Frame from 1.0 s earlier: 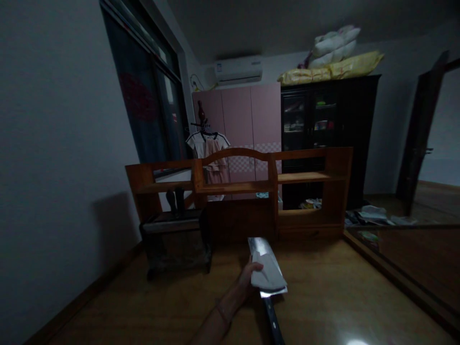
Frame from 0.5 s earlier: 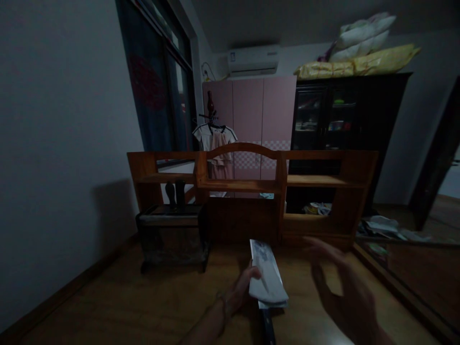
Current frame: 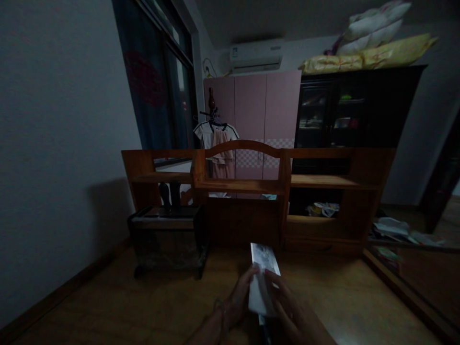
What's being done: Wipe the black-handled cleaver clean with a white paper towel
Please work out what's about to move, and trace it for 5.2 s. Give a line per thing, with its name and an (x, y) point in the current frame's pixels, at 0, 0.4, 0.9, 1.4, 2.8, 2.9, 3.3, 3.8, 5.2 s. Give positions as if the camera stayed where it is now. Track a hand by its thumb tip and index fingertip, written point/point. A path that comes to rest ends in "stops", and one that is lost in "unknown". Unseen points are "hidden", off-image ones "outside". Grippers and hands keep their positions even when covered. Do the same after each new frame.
black-handled cleaver: (264, 287) (267, 295) (265, 303) stops
white paper towel: (262, 291) (272, 287) (264, 297) (285, 288) (259, 313) (259, 310) (274, 294) (260, 311) (284, 285)
left hand: (259, 269)/(269, 278) (255, 260)/(270, 260) (250, 258)/(273, 272) (254, 256)/(276, 264) (251, 259)/(273, 274) (250, 259)/(272, 271) (253, 258)/(274, 266) (250, 258)/(272, 269) (254, 258)/(274, 265)
right hand: (275, 304)/(266, 277) (269, 309)/(264, 273) (265, 329)/(254, 288) (281, 297)/(273, 274) (265, 333)/(251, 295) (265, 330)/(251, 294) (273, 303)/(265, 282) (270, 326)/(254, 293) (283, 293)/(275, 276)

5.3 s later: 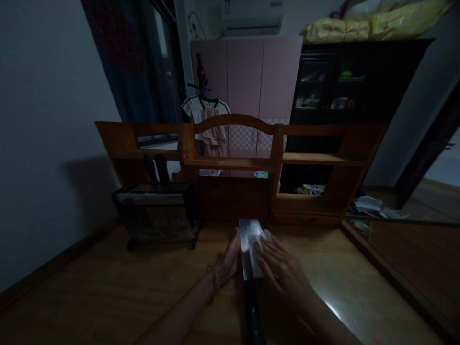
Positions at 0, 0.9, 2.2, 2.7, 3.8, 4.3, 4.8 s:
white paper towel: (260, 253) (250, 260) stops
right hand: (262, 263)/(253, 245) (252, 284)/(245, 256) (252, 273)/(249, 250) (251, 279)/(249, 250) (252, 272)/(251, 244) (254, 268)/(248, 247) (257, 264)/(251, 242)

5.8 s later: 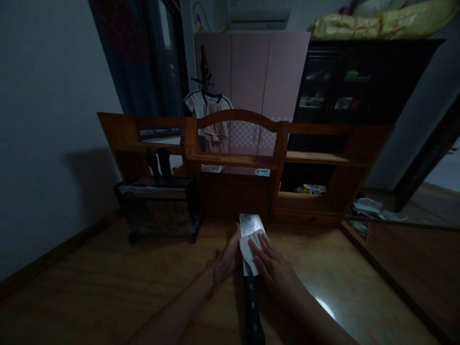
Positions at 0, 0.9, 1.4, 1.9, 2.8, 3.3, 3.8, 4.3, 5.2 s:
white paper towel: (251, 252) (284, 240) (285, 244) (281, 239) (294, 236) (253, 249) (253, 245) (248, 253) (254, 248)
right hand: (257, 261)/(251, 242) (283, 233)/(277, 234) (283, 236)/(277, 235) (278, 245)/(283, 224) (289, 232)/(284, 228) (261, 267)/(247, 243) (255, 262)/(249, 238) (255, 270)/(251, 239) (259, 265)/(254, 238)

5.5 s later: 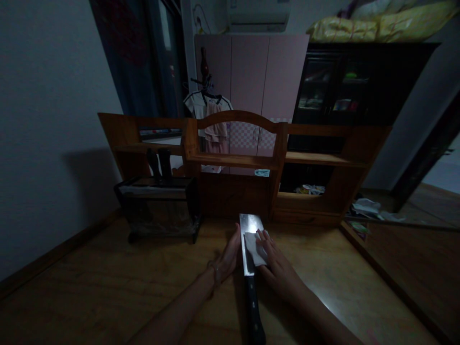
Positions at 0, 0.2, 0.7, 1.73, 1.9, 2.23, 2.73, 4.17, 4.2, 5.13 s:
white paper towel: (257, 248) (255, 246) (254, 246) (251, 246) (259, 238) (248, 249) (253, 250) (253, 258) (256, 257) (250, 259)

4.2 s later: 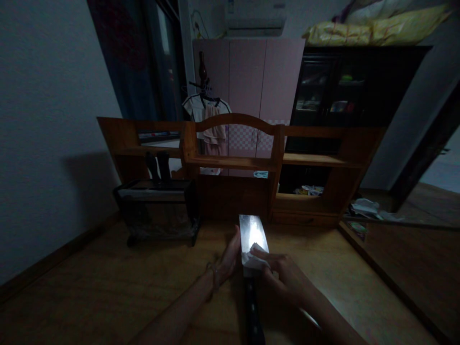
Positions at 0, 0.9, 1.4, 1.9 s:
white paper towel: (255, 259) (249, 261) (259, 249) (245, 262)
right hand: (262, 267)/(249, 259) (259, 278)/(243, 260) (266, 264)/(254, 245) (255, 279)/(240, 259)

